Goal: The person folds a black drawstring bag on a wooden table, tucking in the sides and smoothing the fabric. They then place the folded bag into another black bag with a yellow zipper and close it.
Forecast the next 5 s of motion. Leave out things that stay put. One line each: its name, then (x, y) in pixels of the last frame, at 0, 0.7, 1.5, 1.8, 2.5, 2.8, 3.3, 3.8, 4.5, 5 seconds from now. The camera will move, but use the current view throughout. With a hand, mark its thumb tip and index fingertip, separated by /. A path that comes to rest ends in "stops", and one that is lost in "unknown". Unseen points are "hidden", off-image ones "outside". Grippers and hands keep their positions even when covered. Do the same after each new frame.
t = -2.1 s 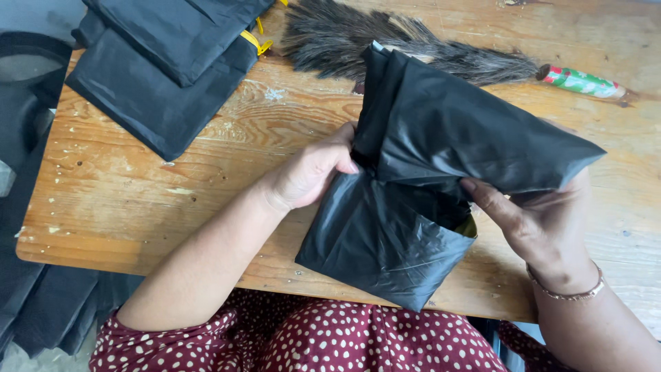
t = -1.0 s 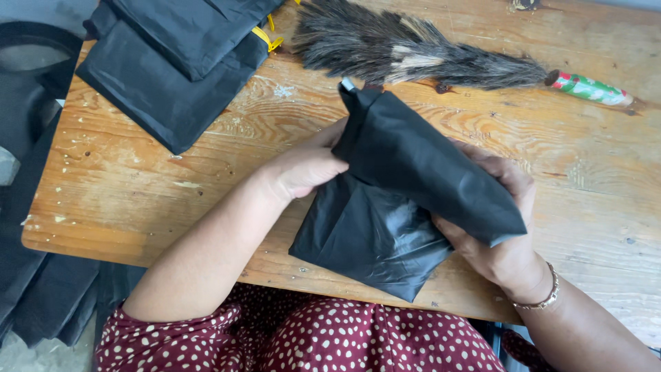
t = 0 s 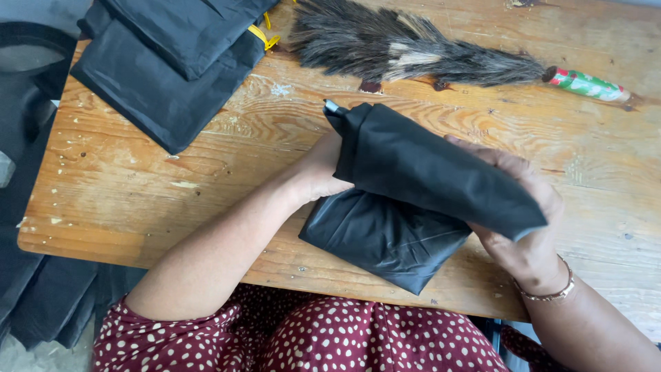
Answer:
folded black fabric bag: (413, 196) (359, 197) (383, 150) (399, 140) (424, 143) (417, 116) (403, 117) (411, 121) (396, 108) (383, 136)
left hand: (374, 184)/(385, 153) (348, 151)/(359, 130) (314, 97)/(309, 112) (361, 110)/(368, 134) (384, 195)/(378, 98) (376, 181)/(368, 86) (385, 194)/(362, 88) (381, 189)/(370, 107) (374, 149)/(352, 88) (358, 108)/(326, 114)
right hand: (460, 209)/(470, 166) (426, 229)/(396, 215) (425, 195)/(420, 162) (420, 197)/(411, 165) (433, 203)/(501, 113) (405, 228)/(418, 203) (376, 186)/(379, 169) (350, 181)/(377, 165) (403, 170)/(434, 78) (404, 114)/(428, 105)

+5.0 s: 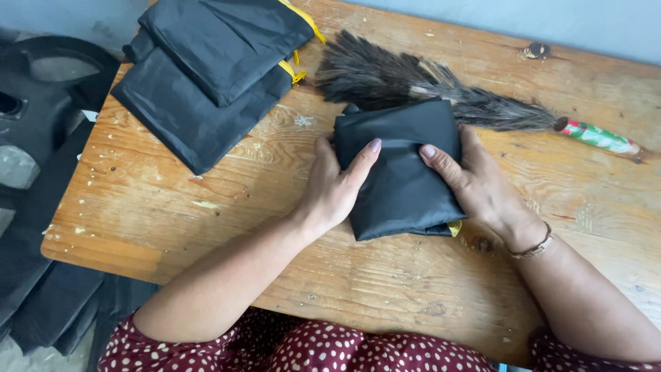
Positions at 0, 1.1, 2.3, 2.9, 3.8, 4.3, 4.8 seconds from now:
folded black fabric bag: (401, 170) (415, 193) (411, 192) (417, 191) (461, 199) (482, 219) (480, 225)
left hand: (381, 145)/(347, 145) (411, 198)/(407, 144) (427, 233)/(441, 173) (428, 233)/(421, 157) (428, 250)/(412, 178) (427, 256)/(418, 200) (429, 256)/(425, 214)
right hand: (423, 152)/(445, 143) (383, 230)/(382, 151) (403, 216)/(423, 137) (432, 191)/(478, 144) (465, 252)/(531, 186) (432, 300)/(441, 269) (433, 299)/(453, 262)

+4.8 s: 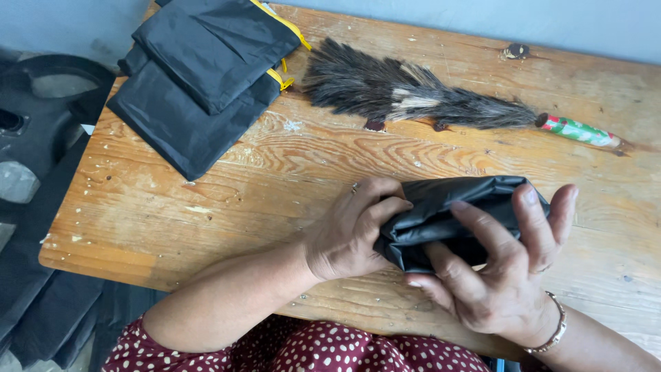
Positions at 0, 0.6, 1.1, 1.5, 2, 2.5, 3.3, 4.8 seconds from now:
folded black fabric bag: (460, 219) (420, 198) (398, 199) (396, 197) (396, 189) (395, 209) (395, 215) (409, 235)
left hand: (414, 252)/(406, 210) (401, 199)/(379, 148) (377, 170)/(356, 172) (388, 188)/(349, 161) (346, 147)/(351, 153) (378, 164)/(365, 138) (382, 170)/(361, 163) (405, 191)/(391, 178)
right hand: (416, 293)/(435, 256) (469, 182)/(484, 137) (390, 234)/(399, 165) (388, 234)/(404, 167) (413, 262)/(436, 206) (451, 171)/(449, 153) (429, 208)/(481, 143) (408, 267)/(409, 183)

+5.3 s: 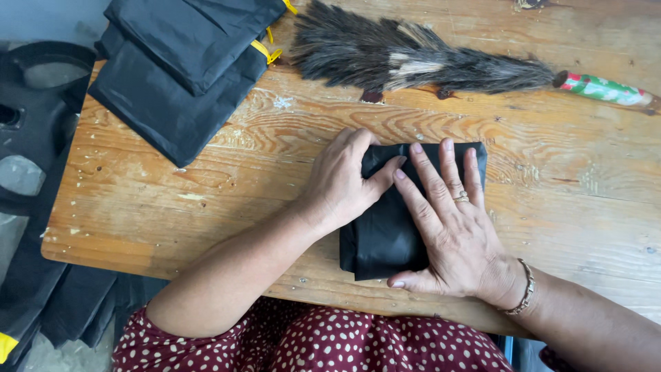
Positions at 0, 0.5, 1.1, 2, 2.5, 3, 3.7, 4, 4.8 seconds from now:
folded black fabric bag: (411, 212) (419, 217) (434, 208) (433, 210) (528, 220) (514, 201) (518, 209) (507, 230) (503, 222)
black VISION pouch with yellow zipper: (196, 29) (196, 29) (196, 29) (188, 19) (397, 165) (334, 122) (331, 109) (342, 102) (336, 109)
left hand: (400, 168)/(381, 157) (394, 170)/(384, 159) (243, 84)/(240, 60) (122, 5)/(122, 9) (419, 59)/(402, 45) (395, 112)/(373, 96) (389, 172)/(377, 169) (394, 147)/(383, 150) (465, 269)/(460, 184)
right hand: (390, 295)/(396, 182) (394, 241)/(383, 182) (415, 225)/(410, 169) (415, 226)/(409, 169) (492, 200)/(481, 121) (489, 220)/(505, 127) (504, 217)/(498, 142) (497, 251)/(490, 178) (471, 256)/(494, 189)

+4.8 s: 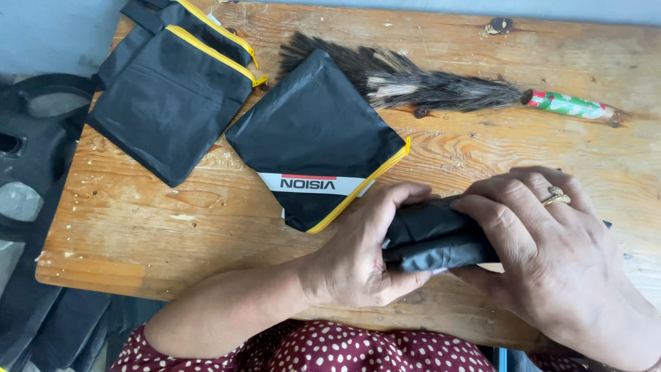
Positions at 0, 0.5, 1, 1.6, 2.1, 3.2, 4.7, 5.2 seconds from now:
folded black fabric bag: (470, 232) (446, 186) (449, 245) (431, 250) (417, 247) (453, 239) (442, 222) (427, 209)
black VISION pouch with yellow zipper: (315, 136) (315, 136) (315, 136) (315, 136) (315, 136) (290, 155) (347, 115) (352, 103)
left hand: (436, 279)/(429, 198) (390, 202)/(374, 159) (372, 270)/(393, 219) (420, 257)/(413, 204) (390, 235)/(388, 206) (351, 196)/(346, 193) (344, 225)/(346, 191) (345, 199)/(351, 185)
right hand: (445, 266)/(460, 202) (501, 211)/(482, 116) (476, 292)/(484, 190) (441, 199)/(437, 193) (470, 237)/(455, 179) (463, 196)/(439, 198) (452, 167)/(439, 139) (455, 166)/(447, 141)

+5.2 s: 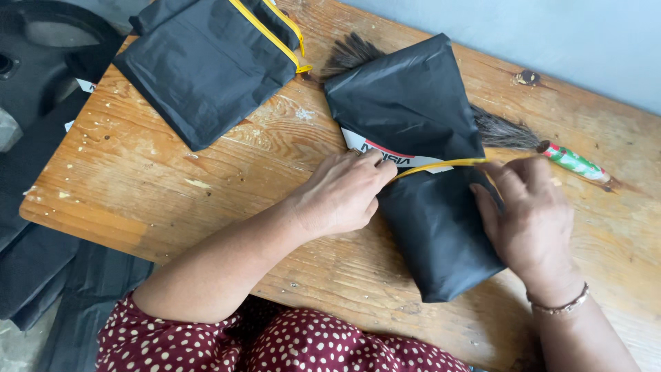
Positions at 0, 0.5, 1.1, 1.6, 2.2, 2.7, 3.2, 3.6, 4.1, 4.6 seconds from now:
folded black fabric bag: (444, 227) (446, 224) (452, 226) (456, 224) (465, 223) (474, 238) (479, 236) (474, 239) (477, 236) (461, 235)
black VISION pouch with yellow zipper: (403, 112) (403, 111) (394, 118) (397, 121) (401, 120) (391, 114) (392, 114) (392, 132) (409, 118) (411, 105)
left hand: (369, 200)/(378, 189) (377, 198)/(385, 186) (362, 214)/(376, 204) (385, 213)/(393, 213) (381, 235)/(375, 234) (416, 210)/(417, 185) (413, 192)/(401, 193) (406, 206)/(396, 199) (401, 193)/(399, 168) (389, 192)/(394, 167)
right hand: (480, 193)/(478, 169) (402, 281)/(448, 193) (399, 273)/(409, 204) (407, 267)/(423, 197) (425, 261)/(431, 188) (481, 257)/(478, 171) (498, 253)/(490, 169) (486, 250)/(480, 171) (509, 242)/(490, 168) (507, 236)/(489, 170)

